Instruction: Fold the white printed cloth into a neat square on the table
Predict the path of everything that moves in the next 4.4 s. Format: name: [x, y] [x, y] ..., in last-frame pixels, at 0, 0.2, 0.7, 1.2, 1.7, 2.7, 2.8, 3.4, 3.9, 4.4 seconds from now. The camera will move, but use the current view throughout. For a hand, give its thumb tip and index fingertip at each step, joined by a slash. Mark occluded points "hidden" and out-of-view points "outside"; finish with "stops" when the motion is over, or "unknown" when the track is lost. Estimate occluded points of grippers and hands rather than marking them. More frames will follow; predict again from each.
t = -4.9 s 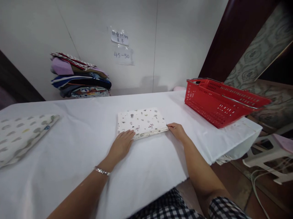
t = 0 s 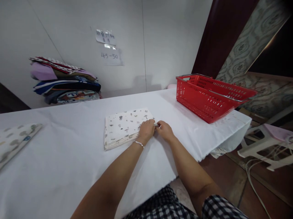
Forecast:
white cloth with small printed figures: [129, 127] [129, 126] [129, 127] [129, 127] [130, 127] [130, 127] [130, 127] [132, 126] [133, 131] [135, 128]
left hand: [154, 125]/[154, 124] [153, 126]/[154, 125] [149, 129]/[151, 128] [145, 131]/[149, 130] [144, 133]/[148, 132] [110, 146]/[112, 148] [108, 145]/[110, 147] [108, 143]/[105, 141] [125, 151]/[121, 159] [104, 134]/[102, 128]
right hand: [157, 128]/[157, 127] [158, 128]/[157, 128] [157, 128]/[156, 126] [158, 129]/[153, 127] [158, 129]/[153, 129] [154, 129]/[154, 131] [155, 129]/[155, 131] [155, 127]/[158, 120] [153, 120]/[152, 114] [126, 158]/[118, 149]

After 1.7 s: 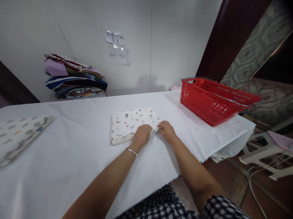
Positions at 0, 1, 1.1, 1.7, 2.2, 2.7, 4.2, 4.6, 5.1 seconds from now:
left hand: [149, 131]/[152, 131] [117, 140]/[118, 143] [115, 140]/[116, 142] [114, 138]/[112, 136] [131, 147]/[127, 154] [111, 130]/[109, 124] [110, 131]/[110, 126] [120, 141]/[121, 145] [119, 140]/[121, 142]
right hand: [162, 129]/[157, 128] [158, 128]/[159, 130] [159, 127]/[159, 130] [159, 126]/[162, 120] [157, 119]/[157, 113] [131, 153]/[124, 145] [130, 155]/[123, 147] [131, 145]/[127, 147] [123, 137]/[125, 139]

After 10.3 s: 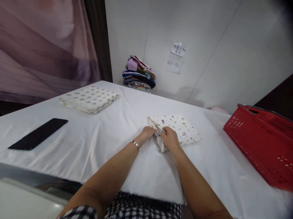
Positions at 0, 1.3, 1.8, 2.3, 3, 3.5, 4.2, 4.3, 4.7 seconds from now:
left hand: [156, 132]/[153, 132] [156, 132]/[155, 135] [157, 131]/[155, 134] [157, 133]/[155, 135] [155, 134]/[155, 135] [150, 127]/[153, 126] [149, 122]/[151, 121] stops
right hand: [163, 132]/[161, 131] [159, 136]/[158, 135] [161, 128]/[158, 131] [157, 123]/[156, 124] [155, 124]/[154, 125] [154, 124]/[154, 126] [155, 123]/[154, 126] [154, 123]/[154, 126] [167, 118]/[165, 118]

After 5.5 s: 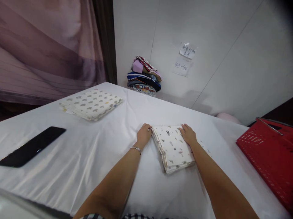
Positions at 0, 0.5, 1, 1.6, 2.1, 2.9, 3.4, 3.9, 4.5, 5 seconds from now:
right hand: [181, 129]/[182, 125] [179, 131]/[178, 127] [175, 172]/[170, 163] [169, 169]/[166, 165] [174, 172]/[168, 168] [173, 170]/[167, 165] [178, 165]/[173, 162] [173, 169]/[168, 166] [176, 167]/[173, 170] [172, 177]/[169, 172]

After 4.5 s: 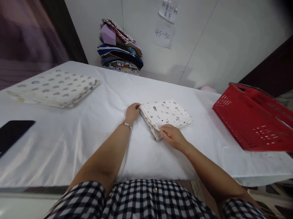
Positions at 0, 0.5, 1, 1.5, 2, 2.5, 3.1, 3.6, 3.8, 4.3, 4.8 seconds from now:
left hand: [138, 109]/[141, 105] [138, 109]/[141, 105] [137, 108]/[140, 104] [136, 109]/[139, 105] [136, 110]/[140, 107] [135, 110]/[138, 108] [139, 117]/[145, 113] [145, 117]/[149, 118] [145, 116]/[147, 119] [144, 123]/[152, 121] [146, 129]/[156, 127]
right hand: [162, 132]/[160, 135] [160, 141]/[157, 138] [158, 140]/[156, 137] [159, 140]/[155, 137] [158, 140]/[152, 133] [157, 140]/[152, 133] [155, 140]/[152, 133] [156, 140]/[152, 132] [156, 140]/[152, 132] [155, 140]/[152, 132] [155, 142]/[153, 133]

